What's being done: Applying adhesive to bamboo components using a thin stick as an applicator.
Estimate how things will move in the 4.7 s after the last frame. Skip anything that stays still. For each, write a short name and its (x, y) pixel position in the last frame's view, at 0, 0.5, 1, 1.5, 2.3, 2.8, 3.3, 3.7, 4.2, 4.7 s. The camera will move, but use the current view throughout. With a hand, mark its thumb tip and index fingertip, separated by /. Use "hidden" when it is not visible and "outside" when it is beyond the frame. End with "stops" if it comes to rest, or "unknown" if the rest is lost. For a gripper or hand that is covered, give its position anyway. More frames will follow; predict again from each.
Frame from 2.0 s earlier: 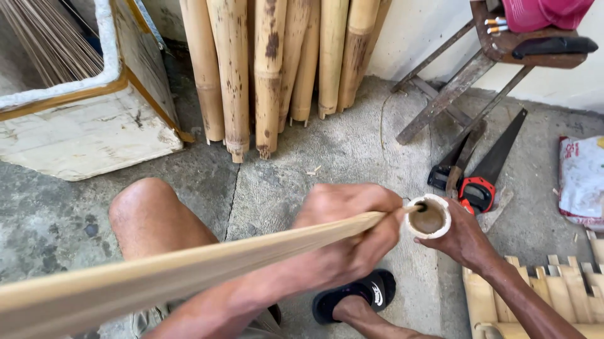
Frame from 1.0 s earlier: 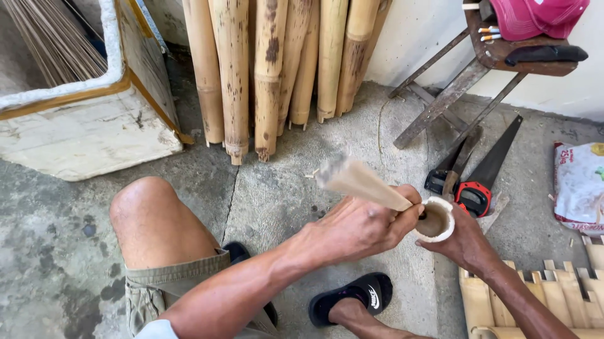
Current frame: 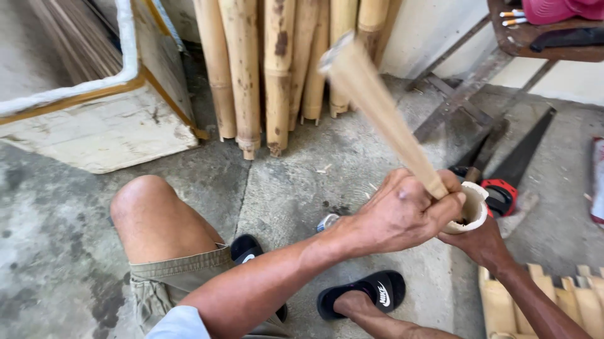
thin bamboo stick with dark green swab tip: (415, 160) (249, 117) (241, 210) (344, 206) (242, 197) (238, 198) (210, 198) (211, 191) (227, 193) (228, 225)
hollow bamboo tube with notched ends: (468, 210) (459, 206) (495, 208) (466, 219) (444, 226) (444, 224) (446, 226) (447, 227) (450, 227) (457, 223)
left hand: (452, 188)/(450, 194) (315, 119)/(323, 124) (313, 208)/(313, 209) (358, 215)/(355, 216) (308, 204)/(309, 206) (302, 204)/(304, 206) (283, 200)/(285, 201) (296, 180)/(300, 180) (318, 181)/(320, 181) (322, 202)/(327, 201)
right hand: (433, 228)/(451, 190) (439, 226)/(456, 193) (467, 208)/(482, 190) (448, 232)/(471, 190) (434, 248)/(443, 209) (434, 245)/(444, 208) (436, 249)/(445, 209) (437, 250)/(446, 212) (438, 249)/(448, 209) (439, 242)/(456, 205)

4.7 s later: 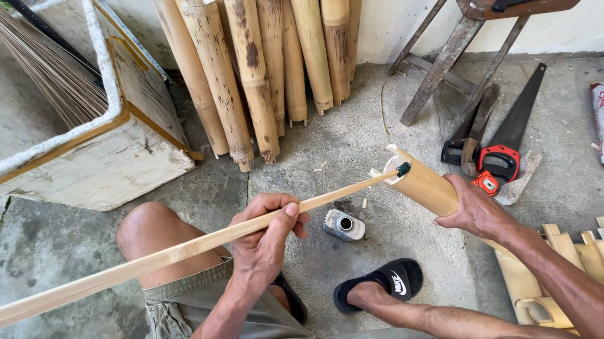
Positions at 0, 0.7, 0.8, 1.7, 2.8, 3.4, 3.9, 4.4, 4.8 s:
thin bamboo stick with dark green swab tip: (203, 244) (197, 249) (177, 245) (158, 220) (188, 198) (187, 195) (207, 196) (207, 173) (212, 167)
hollow bamboo tube with notched ends: (448, 202) (454, 200) (455, 198) (450, 192) (437, 186) (438, 185) (445, 182) (447, 182) (451, 174)
left hand: (290, 207)/(296, 205) (279, 212)/(284, 209) (265, 209)/(270, 205) (237, 194)/(244, 190) (282, 172)/(290, 171) (276, 166)/(285, 165) (301, 167)/(310, 165) (335, 152)/(342, 157) (349, 143)/(357, 147)
right hand: (433, 225)/(445, 184) (434, 220)/(454, 175) (435, 220)/(455, 176) (428, 213)/(455, 172) (423, 215)/(437, 169) (423, 216)/(433, 176) (431, 210)/(446, 166) (432, 211)/(450, 162) (444, 204)/(451, 175)

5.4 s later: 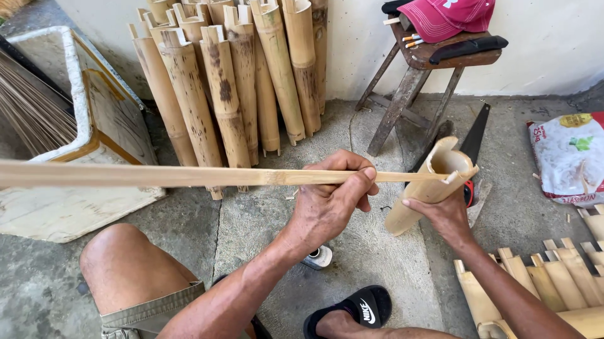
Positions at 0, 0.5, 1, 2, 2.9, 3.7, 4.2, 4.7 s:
thin bamboo stick with dark green swab tip: (269, 177) (162, 206) (138, 250) (268, 225) (202, 244) (173, 245) (173, 250) (162, 271)
hollow bamboo tube with notched ends: (425, 191) (437, 183) (443, 179) (412, 225) (409, 231) (406, 233) (403, 228) (406, 222)
left hand: (368, 170)/(371, 177) (250, 177)/(256, 175) (226, 220)/(230, 218) (301, 239)/(302, 240) (266, 239)/(269, 242) (254, 216)/(258, 217) (256, 218)/(261, 219) (250, 232)/(256, 233)
right hand: (408, 203)/(433, 175) (417, 191)/(445, 168) (425, 189)/(449, 170) (403, 243)/(408, 202) (402, 253)/(399, 216) (400, 255)/(395, 217) (396, 252)/(394, 214) (397, 244)/(401, 203)

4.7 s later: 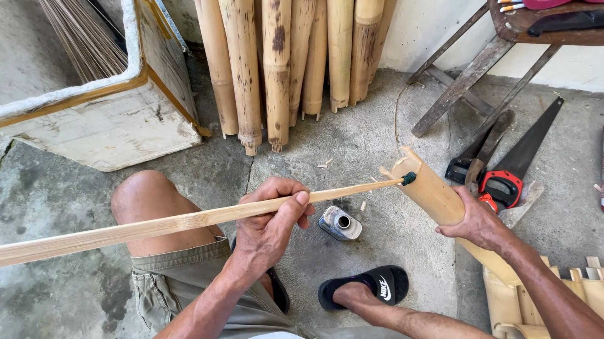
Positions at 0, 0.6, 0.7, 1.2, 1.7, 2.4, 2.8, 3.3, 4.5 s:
thin bamboo stick with dark green swab tip: (208, 218) (205, 229) (195, 227) (183, 208) (177, 195) (204, 154) (144, 119) (221, 139) (172, 158)
hollow bamboo tube with notched ends: (451, 212) (454, 208) (454, 209) (452, 208) (449, 206) (437, 207) (447, 204) (448, 206) hidden
left hand: (302, 194)/(306, 196) (301, 200)/(305, 203) (296, 199)/(301, 200) (280, 183)/(287, 184) (283, 174)/(290, 177) (318, 173)/(318, 179) (270, 146)/(277, 158) (332, 184)/(339, 193) (253, 150)/(258, 149)
right hand: (436, 233)/(449, 191) (438, 229)/(455, 188) (438, 228)/(455, 188) (435, 227)/(451, 187) (432, 228)/(449, 187) (426, 231)/(437, 187) (436, 228)/(446, 187) (435, 225)/(443, 181) unknown

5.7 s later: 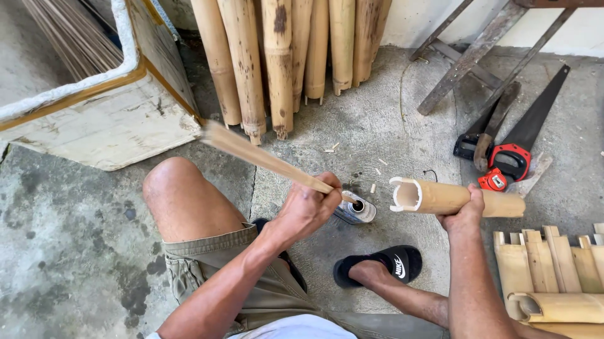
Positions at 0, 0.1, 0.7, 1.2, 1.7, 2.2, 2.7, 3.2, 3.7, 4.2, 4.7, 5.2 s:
thin bamboo stick with dark green swab tip: (288, 171) (268, 172) (233, 181) (273, 172) (379, 226) (404, 228) (387, 204) (405, 220) (380, 209) (370, 205) (381, 194) (161, 152)
hollow bamboo tube with notched ends: (461, 201) (456, 202) (445, 203) (437, 201) (449, 198) (455, 191) (455, 196) (453, 187) (453, 200) (452, 195) (443, 197) (453, 196)
left hand: (335, 191)/(338, 193) (322, 190)/(327, 192) (292, 188)/(296, 189) (353, 191)/(354, 183) (396, 219)/(399, 209) (399, 232)/(410, 213) (405, 209)/(405, 202) (410, 226)/(403, 212) (397, 206)/(399, 204) (390, 207)/(383, 198) (395, 194)/(395, 192) (251, 158)/(260, 161)
right hand: (475, 183)/(459, 185) (469, 185)/(454, 187) (459, 188)/(447, 191) (454, 188)/(437, 189) (464, 175)/(444, 176) (468, 174)/(446, 174) (469, 178)/(444, 178) (469, 175)/(448, 181) (466, 174)/(446, 174) (464, 176)/(447, 178) (460, 177)/(442, 176) (473, 182)/(448, 176)

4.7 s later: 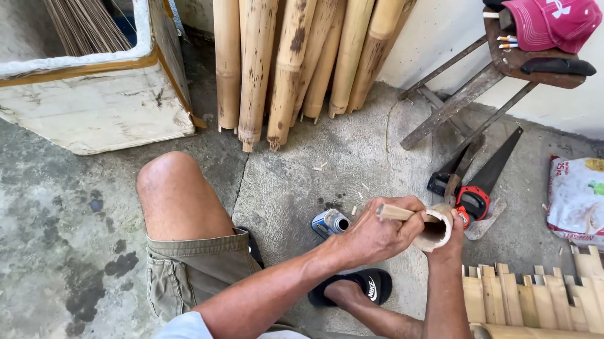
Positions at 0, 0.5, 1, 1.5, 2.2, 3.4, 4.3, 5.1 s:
thin bamboo stick with dark green swab tip: (408, 215) (218, 146) (248, 180) (274, 197) (348, 200) (235, 192) (253, 196) (272, 245)
hollow bamboo tube with notched ends: (438, 224) (446, 225) (455, 230) (449, 228) (443, 227) (445, 233) (445, 229) (443, 226)
left hand: (423, 217)/(420, 215) (302, 165)/(307, 169) (323, 188)/(329, 186) (338, 201)/(340, 203) (371, 211)/(367, 210) (300, 195)/(306, 196) (329, 185)/(337, 184) (340, 224)/(345, 222)
right hand: (455, 207)/(440, 205) (466, 214)/(443, 205) (478, 225)/(459, 213) (469, 222)/(449, 214) (462, 219)/(443, 215) (457, 220)/(444, 224) (458, 217)/(446, 221) (461, 217)/(446, 216)

